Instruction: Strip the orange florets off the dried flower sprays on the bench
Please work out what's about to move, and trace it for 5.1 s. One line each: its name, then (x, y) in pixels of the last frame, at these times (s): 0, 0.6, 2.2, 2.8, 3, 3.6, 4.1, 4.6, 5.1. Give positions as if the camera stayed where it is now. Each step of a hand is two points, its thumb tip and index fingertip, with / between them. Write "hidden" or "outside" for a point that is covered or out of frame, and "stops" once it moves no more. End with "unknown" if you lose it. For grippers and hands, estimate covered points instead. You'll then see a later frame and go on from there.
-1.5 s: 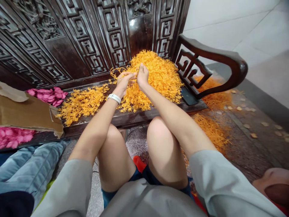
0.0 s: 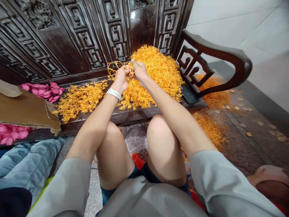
orange flower spray with looping stems: (119, 68) (121, 67) (117, 64) (120, 62) (106, 61) (105, 68) (109, 67) (104, 70) (92, 70)
left hand: (131, 65)/(128, 69) (134, 68)/(131, 67) (133, 60)/(131, 64) (128, 57)/(127, 64) (107, 49)/(112, 53) (100, 53)/(109, 52) (109, 47)/(117, 54) (97, 60)/(101, 59) (74, 55)/(85, 55)

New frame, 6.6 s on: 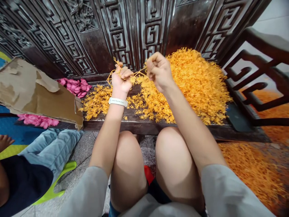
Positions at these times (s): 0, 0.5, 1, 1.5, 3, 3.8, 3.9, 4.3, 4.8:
orange flower spray with looping stems: (125, 74) (124, 74) (125, 73) (121, 73) (118, 82) (118, 80) (119, 79) (120, 80) (115, 84)
left hand: (118, 61)/(126, 58) (114, 65)/(120, 63) (112, 65)/(117, 66) (113, 60)/(121, 59) (107, 73)/(107, 75) (112, 69)/(114, 71) (114, 68)/(116, 70) (118, 69)/(119, 72) (110, 79)/(111, 80)
right hand: (140, 62)/(146, 68) (165, 66)/(169, 68) (135, 79)/(135, 88) (132, 75)/(133, 90) (150, 87)/(155, 94) (144, 88)/(135, 96) (142, 91)/(135, 98) (140, 95)/(144, 104) (170, 100)/(151, 94)

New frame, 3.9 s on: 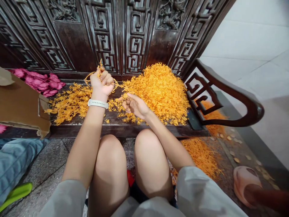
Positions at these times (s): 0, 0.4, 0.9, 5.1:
orange flower spray with looping stems: (103, 78) (105, 79) (98, 82) hidden
bunch of orange flower sprays: (70, 102) (70, 102) (70, 102) (90, 90)
left hand: (98, 66)/(101, 69) (103, 68)/(104, 71) (93, 77)/(94, 78) (95, 85)/(93, 85)
right hand: (127, 93)/(120, 99) (126, 97)/(129, 106) (155, 103)/(138, 96) (146, 153)/(143, 156)

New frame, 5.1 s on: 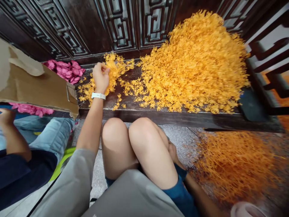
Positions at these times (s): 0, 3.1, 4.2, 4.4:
small orange flower spray: hidden (215, 46) (214, 45) (250, 31)
bunch of orange flower sprays: (105, 75) hidden (112, 87) (108, 86)
right hand: (167, 142)/(163, 145) (229, 35)/(228, 37) (240, 21)/(223, 36) (270, 16)/(252, 29)

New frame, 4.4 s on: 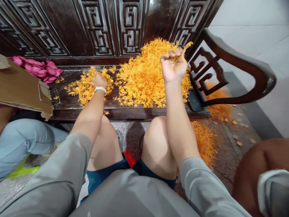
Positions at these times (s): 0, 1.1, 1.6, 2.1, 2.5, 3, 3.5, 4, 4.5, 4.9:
small orange flower spray: (180, 51) (141, 69) (132, 64) (123, 58) (135, 61) (113, 56) (129, 68) (130, 70) (131, 70) (127, 71)
left hand: (103, 80)/(100, 76) (137, 73)/(135, 74) (127, 66)/(127, 71) (123, 61)/(121, 64) (136, 64)/(134, 62) (110, 50)/(112, 61) (130, 62)/(127, 70) (130, 63)/(128, 71) (131, 64)/(128, 72) (127, 65)/(126, 69)
right hand: (186, 45)/(179, 50) (155, 52)/(152, 65) unknown

